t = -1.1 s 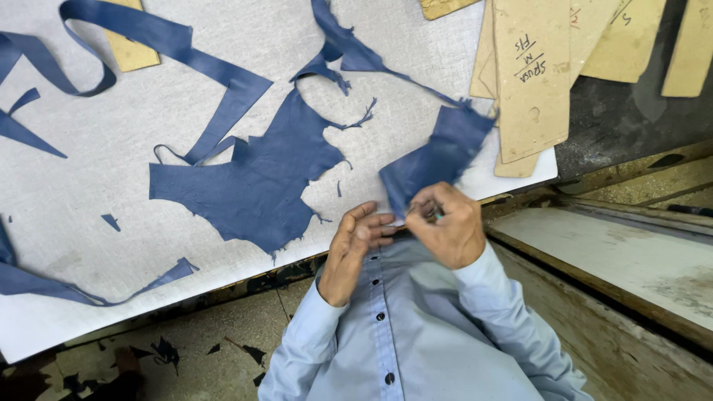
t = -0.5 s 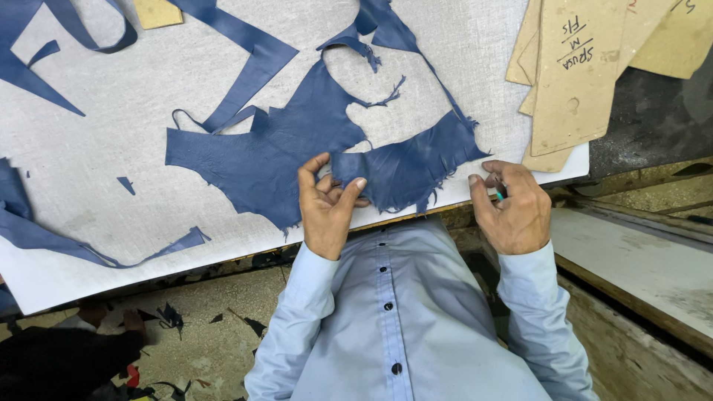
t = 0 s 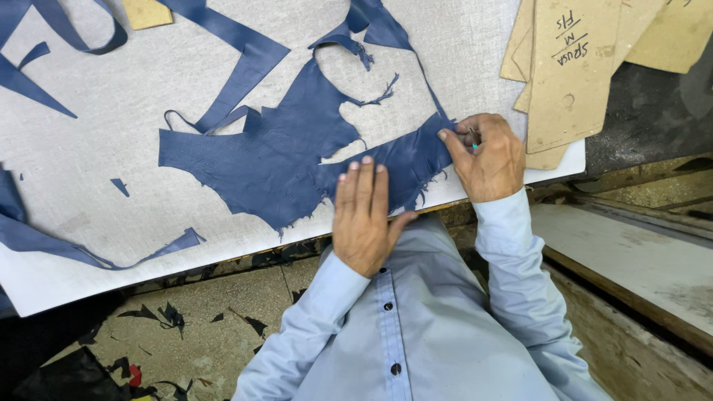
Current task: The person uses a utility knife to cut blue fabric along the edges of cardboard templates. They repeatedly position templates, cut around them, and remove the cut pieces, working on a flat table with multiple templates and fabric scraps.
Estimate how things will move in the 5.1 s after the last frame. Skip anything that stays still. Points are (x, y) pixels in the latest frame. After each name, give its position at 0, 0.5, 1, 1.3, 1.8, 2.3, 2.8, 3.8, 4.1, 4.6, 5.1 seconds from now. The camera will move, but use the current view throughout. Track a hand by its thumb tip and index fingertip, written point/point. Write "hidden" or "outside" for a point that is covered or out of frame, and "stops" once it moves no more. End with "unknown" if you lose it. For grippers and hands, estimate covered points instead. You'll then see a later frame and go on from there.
teal and white utility knife: (474, 144) (498, 144) (441, 184) (410, 186) (413, 192) (469, 168) (471, 162) (602, 120) (487, 174) (469, 150) (512, 159)
narrow frayed blue fabric piece: (392, 167) (391, 167) (396, 164) (396, 164) (396, 164) (396, 164) (396, 164) (412, 165) (405, 165) (395, 174) (398, 172)
left hand: (410, 213)/(373, 168) (469, 221)/(443, 143) (354, 196)/(342, 176) (352, 192)/(344, 176) (348, 198)/(344, 180) (347, 202)/(343, 184) (348, 199)/(341, 177) (404, 204)/(390, 163) (416, 193)/(405, 157) (424, 158)/(439, 128) (445, 187)/(437, 135)
right hand: (446, 135)/(463, 128) (482, 136)/(491, 129) (435, 187)/(419, 177) (390, 203)/(370, 193) (380, 210)/(368, 196) (438, 189)/(419, 173) (453, 169)/(437, 161) (545, 140)/(531, 127) (479, 169)/(481, 154) (469, 164)/(468, 142) (503, 170)/(498, 157)

